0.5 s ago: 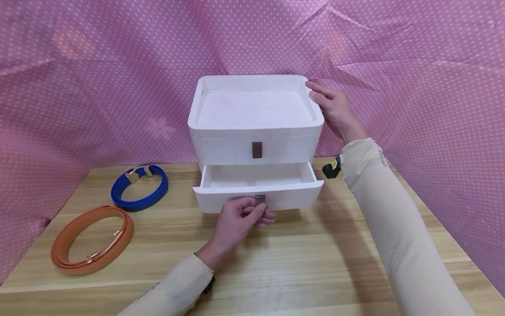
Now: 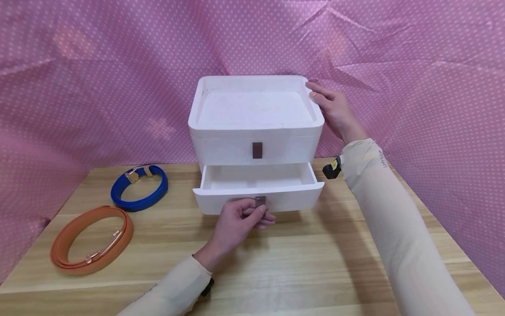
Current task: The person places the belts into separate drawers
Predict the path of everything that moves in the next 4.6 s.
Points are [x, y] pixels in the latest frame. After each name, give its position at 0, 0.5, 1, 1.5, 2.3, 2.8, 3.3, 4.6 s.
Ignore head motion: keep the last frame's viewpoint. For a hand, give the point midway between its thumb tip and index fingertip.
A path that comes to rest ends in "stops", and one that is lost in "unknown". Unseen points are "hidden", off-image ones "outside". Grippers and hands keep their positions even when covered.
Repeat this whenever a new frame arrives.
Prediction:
left hand: [264, 211] [263, 212] [263, 214] [263, 217] [264, 217] [264, 219] [265, 222] [266, 226]

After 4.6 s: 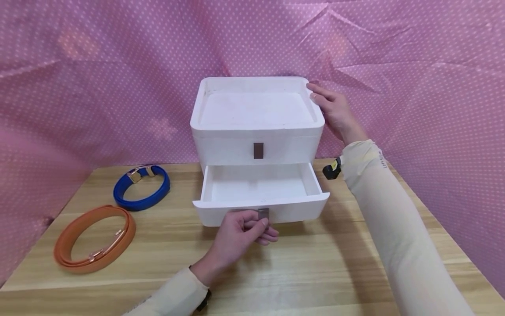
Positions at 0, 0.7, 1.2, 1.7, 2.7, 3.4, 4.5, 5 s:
left hand: [266, 226] [265, 227] [265, 229] [265, 231] [265, 232] [265, 235] [257, 236] [193, 198]

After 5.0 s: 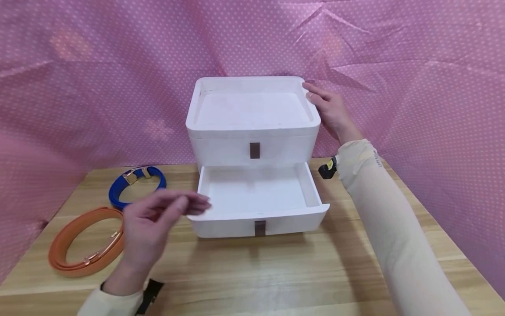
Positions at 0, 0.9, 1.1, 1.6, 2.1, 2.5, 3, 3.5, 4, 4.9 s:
coiled blue belt: [137, 187] [137, 187] [137, 187] [137, 187] [142, 185] [141, 186] [142, 184] [139, 177] [135, 169] [169, 181]
left hand: [189, 199] [137, 165] [142, 172] [153, 189] [156, 198] [154, 197] [152, 187] [147, 183] [137, 187] [141, 203]

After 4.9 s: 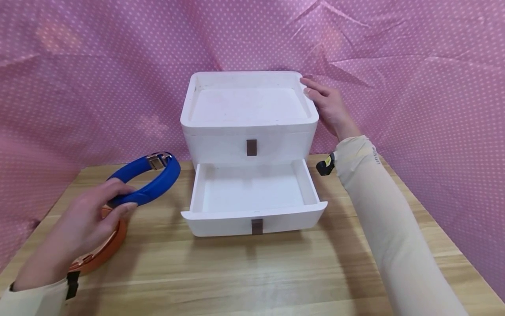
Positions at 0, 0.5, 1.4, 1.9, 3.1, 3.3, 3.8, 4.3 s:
coiled blue belt: [143, 179] [148, 183] [159, 188] [181, 186] [228, 187] [233, 186] [240, 185] [242, 185]
left hand: [134, 202] [134, 205] [141, 212] [164, 216] [214, 205] [219, 204] [231, 199] [235, 198]

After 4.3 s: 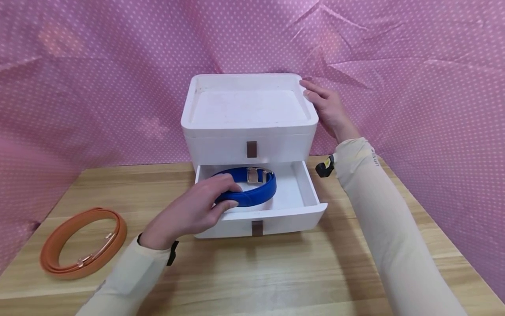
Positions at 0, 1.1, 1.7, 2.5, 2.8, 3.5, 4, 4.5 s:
left hand: [236, 199] [242, 209] [244, 210] [245, 213] [249, 204] [252, 211] [283, 265] [273, 255]

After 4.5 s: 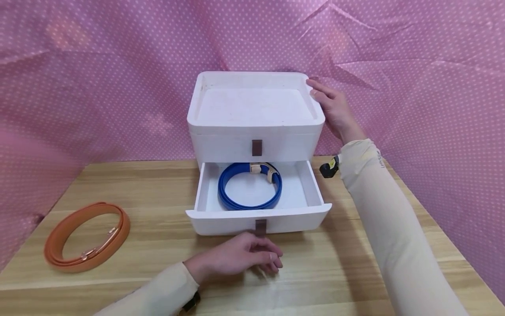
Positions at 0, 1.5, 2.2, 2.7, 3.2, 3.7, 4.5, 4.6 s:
white plastic drawer with brown tab: [258, 212] [260, 211] [259, 205] [259, 203] stops
left hand: [275, 253] [276, 233] [275, 226] [273, 221] unknown

